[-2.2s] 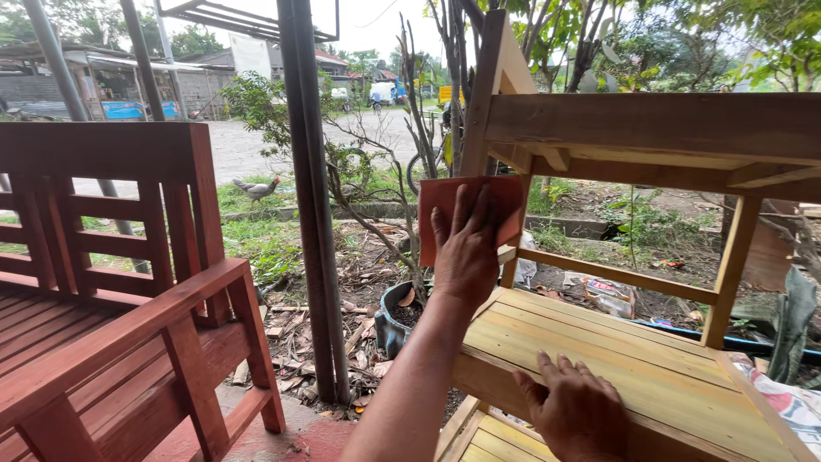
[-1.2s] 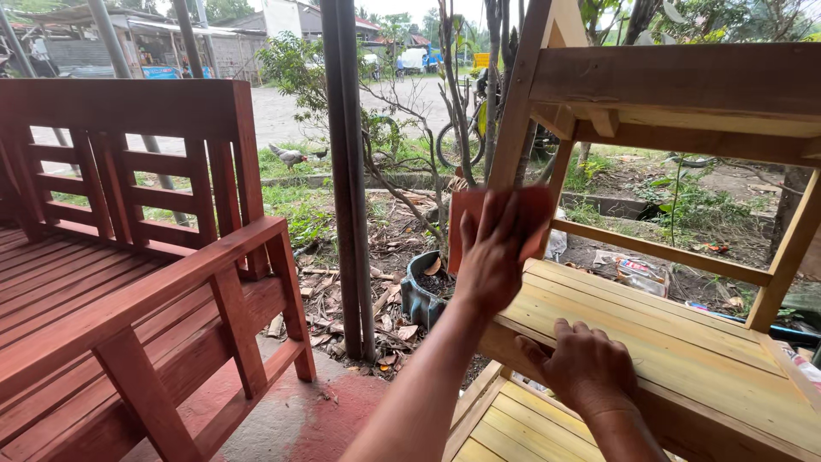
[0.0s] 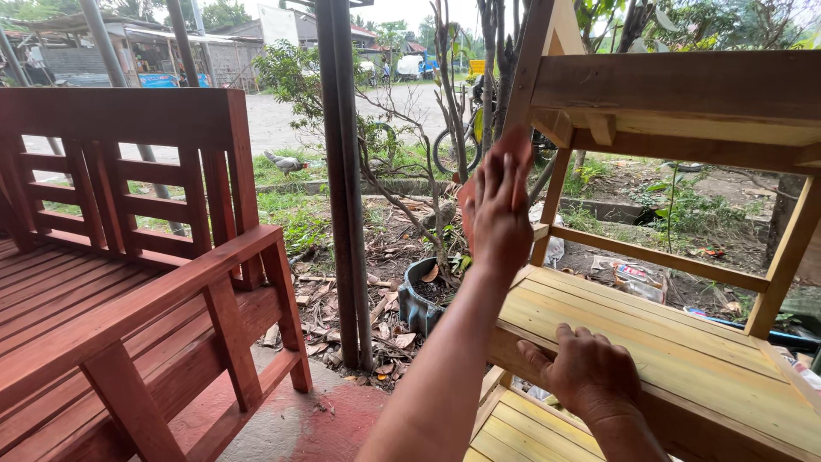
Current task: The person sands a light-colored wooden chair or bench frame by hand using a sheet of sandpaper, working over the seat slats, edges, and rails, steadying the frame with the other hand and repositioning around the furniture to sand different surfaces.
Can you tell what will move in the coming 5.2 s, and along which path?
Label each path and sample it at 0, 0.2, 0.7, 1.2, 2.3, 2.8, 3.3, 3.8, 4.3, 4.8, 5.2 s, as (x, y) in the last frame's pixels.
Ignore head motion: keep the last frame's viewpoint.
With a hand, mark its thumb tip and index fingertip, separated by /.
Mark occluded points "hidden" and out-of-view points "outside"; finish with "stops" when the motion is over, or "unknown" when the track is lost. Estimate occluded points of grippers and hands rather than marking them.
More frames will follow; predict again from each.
reddish-orange sandpaper sheet: (495, 182) (497, 202) (501, 189) (510, 160) (487, 220) (497, 217) (485, 260) (478, 264) (476, 265) (487, 252) (476, 272)
left hand: (524, 175)/(520, 131) (515, 186)/(521, 141) (526, 186)/(513, 134) (536, 187)/(554, 131) (515, 252)/(523, 214) (518, 248)/(545, 201) (508, 278)/(530, 229) (502, 282)/(521, 234) (503, 279)/(526, 236) (511, 255)/(524, 219) (501, 270)/(500, 229)

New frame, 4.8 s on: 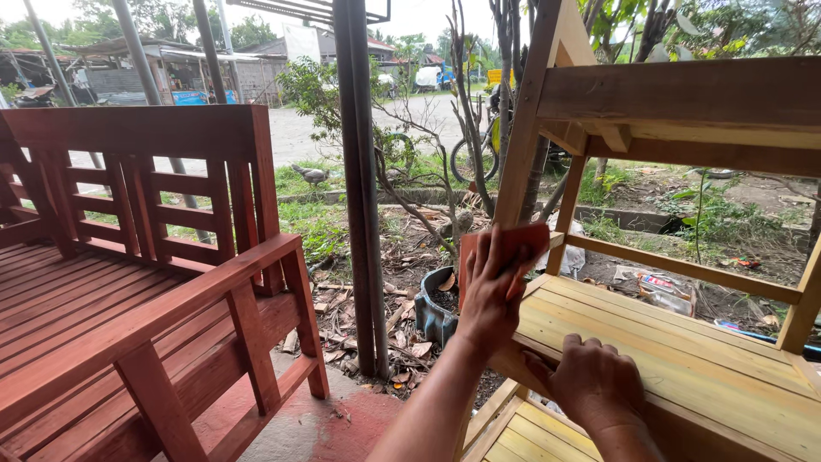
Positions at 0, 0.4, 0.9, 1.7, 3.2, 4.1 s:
reddish-orange sandpaper sheet: (503, 261) (492, 280) (490, 257) (487, 182) (484, 200) (495, 245)
left hand: (528, 264)/(541, 228) (517, 278)/(516, 238) (519, 248)/(508, 210) (491, 172)/(513, 186) (504, 194)/(490, 157) (525, 263)/(533, 205)

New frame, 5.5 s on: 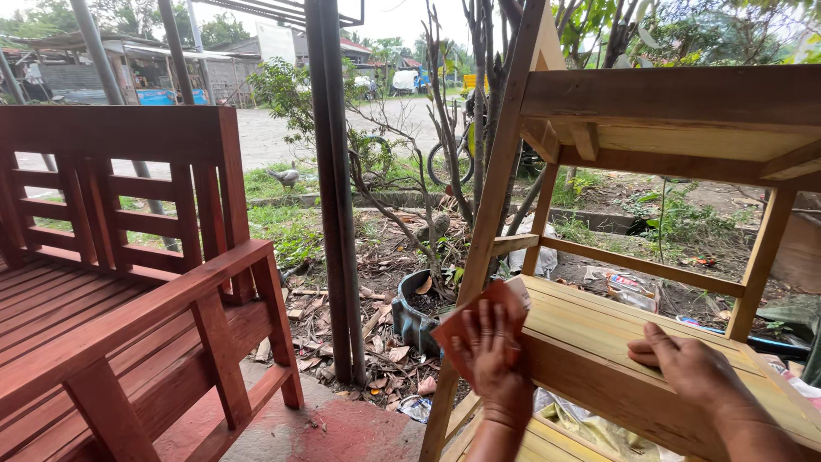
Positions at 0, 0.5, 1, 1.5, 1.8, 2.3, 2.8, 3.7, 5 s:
reddish-orange sandpaper sheet: (482, 326) (520, 325) (521, 320) (518, 331) (625, 372) (587, 358) (600, 363) (616, 384) (604, 383)
left hand: (533, 334)/(516, 284) (562, 335)/(556, 287) (566, 322)/(557, 279) (581, 339)/(576, 337) (680, 384)/(678, 368) (628, 367)/(620, 361) (674, 392)/(676, 357) (643, 395)/(664, 342) (658, 373)/(642, 317)
right hand: (636, 320)/(624, 344) (709, 329)/(685, 354) (722, 322)/(699, 347) (719, 331)/(716, 362) (727, 337)/(725, 359) (695, 343)/(702, 346) outside outside outside

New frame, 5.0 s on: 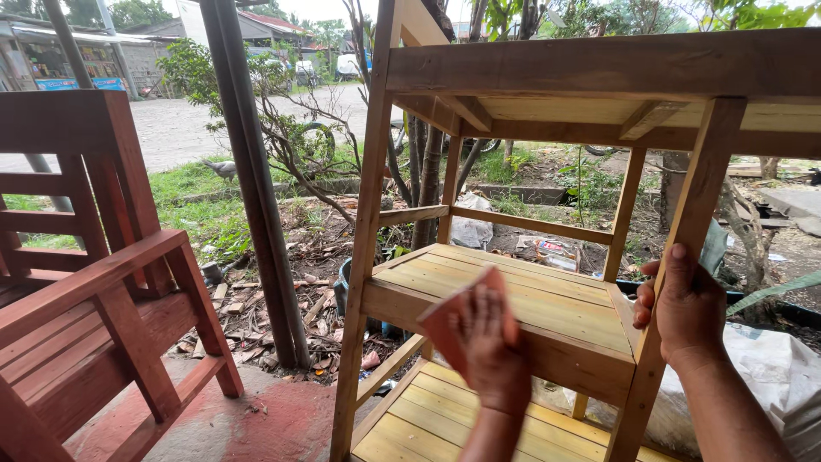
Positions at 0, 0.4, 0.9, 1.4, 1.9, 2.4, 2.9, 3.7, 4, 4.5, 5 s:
reddish-orange sandpaper sheet: (467, 322) (404, 306) (394, 307) (524, 349) (539, 368) (545, 358) (548, 366) (501, 331) (499, 332) (505, 337) (530, 340)
left hand: (510, 308)/(494, 262) (445, 286)/(437, 249) (430, 286)/(410, 251) (563, 363)/(565, 327) (569, 380)/(592, 337) (591, 368)/(594, 318) (578, 370)/(581, 324) (548, 324)/(527, 278) (549, 325)/(539, 285) (540, 335)/(547, 289) (555, 360)/(568, 301)

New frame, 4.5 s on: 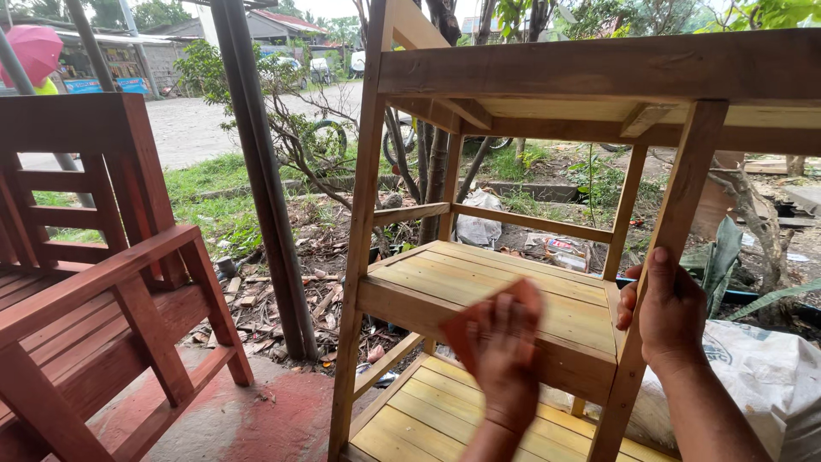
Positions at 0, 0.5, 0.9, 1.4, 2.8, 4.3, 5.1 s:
reddish-orange sandpaper sheet: (493, 329) (516, 331) (473, 315) (424, 298) (345, 281) (341, 273) (328, 294)
left hand: (527, 327)/(533, 283) (541, 352)/(553, 294) (497, 309)/(493, 256) (449, 294)/(439, 249) (373, 285)/(359, 250) (359, 258)/(340, 233) (347, 277)/(335, 244)
right hand: (663, 250)/(634, 277) (672, 249)/(642, 277) (679, 249)/(649, 277) (522, 274)/(542, 257) (413, 286)/(431, 289) (413, 285)/(428, 291) (414, 287)/(430, 297)

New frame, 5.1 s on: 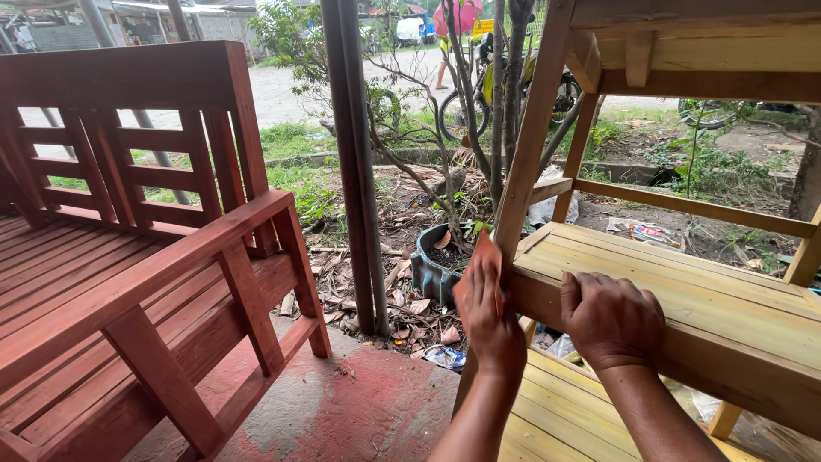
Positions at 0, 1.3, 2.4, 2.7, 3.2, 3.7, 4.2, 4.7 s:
reddish-orange sandpaper sheet: (478, 277) (476, 316) (464, 330) (441, 407) (436, 415) (438, 381) (471, 379) (466, 374)
left hand: (505, 258)/(489, 217) (503, 300)/(478, 269) (488, 314)/(461, 287) (447, 362)/(429, 338) (432, 367)/(416, 358) (451, 358)/(439, 323) (494, 387)/(517, 338) (498, 394)/(509, 342)
right hand: (566, 274)/(580, 288) (531, 280)/(543, 255) (508, 297)/(518, 256) (503, 299)/(516, 255) (516, 306)/(514, 254) (519, 305)/(515, 256) (506, 293)/(513, 252) (507, 299)/(512, 253)

